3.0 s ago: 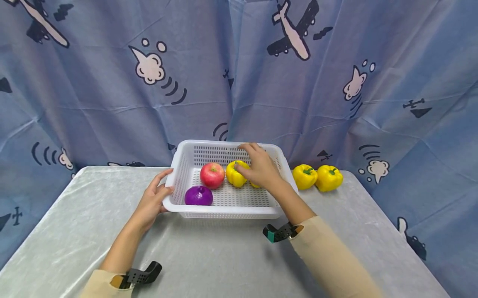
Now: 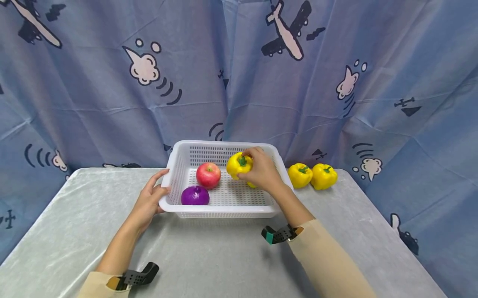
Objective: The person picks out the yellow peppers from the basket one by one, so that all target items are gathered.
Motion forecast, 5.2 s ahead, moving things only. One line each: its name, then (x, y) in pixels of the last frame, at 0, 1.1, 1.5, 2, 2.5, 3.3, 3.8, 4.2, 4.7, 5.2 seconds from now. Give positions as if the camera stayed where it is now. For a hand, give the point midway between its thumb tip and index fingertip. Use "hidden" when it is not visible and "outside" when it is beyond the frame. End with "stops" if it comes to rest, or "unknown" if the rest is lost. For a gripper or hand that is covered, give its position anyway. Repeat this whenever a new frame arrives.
yellow bell pepper: (240, 166) (286, 169) (306, 174) (318, 175) (318, 182) (310, 193) stops
right hand: (248, 165) (299, 172) (318, 176) (330, 177) (329, 184) (319, 192) (317, 192) (316, 190) (317, 188) (317, 177)

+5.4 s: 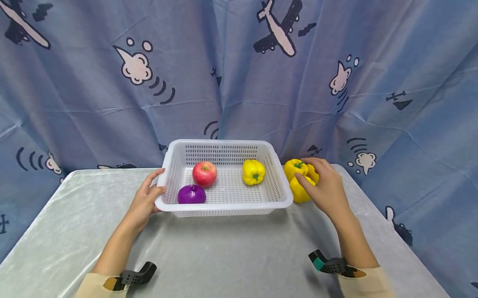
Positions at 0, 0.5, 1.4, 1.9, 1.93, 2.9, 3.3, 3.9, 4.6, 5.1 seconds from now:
yellow bell pepper: (253, 172) (253, 172) (253, 172) (252, 172) (252, 172) (245, 173) (240, 176) stops
right hand: (306, 168) (287, 159) (253, 164) (252, 167) (252, 168) (250, 172) (248, 165) (249, 166) (248, 174) (243, 173)

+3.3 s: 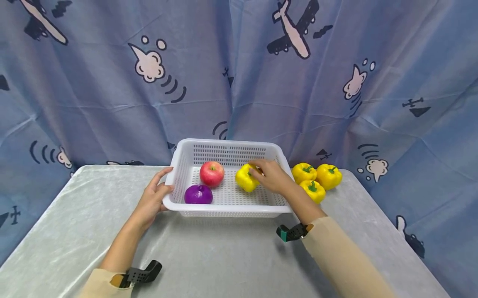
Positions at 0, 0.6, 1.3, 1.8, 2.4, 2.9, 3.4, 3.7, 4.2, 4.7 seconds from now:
yellow bell pepper: (248, 178) (251, 180) (249, 179) (248, 179) (249, 177) (249, 176) (250, 173) (256, 174) (270, 173) (290, 175)
right hand: (256, 167) (257, 168) (256, 176) (251, 175) (252, 173) (252, 174) (256, 171) (262, 171) (277, 172) (303, 173)

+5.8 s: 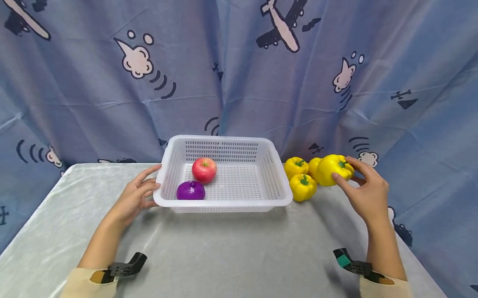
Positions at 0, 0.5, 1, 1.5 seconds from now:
yellow bell pepper: (334, 170) (344, 177) (339, 182) (333, 187)
right hand: (345, 165) (355, 171) (348, 177) (344, 181)

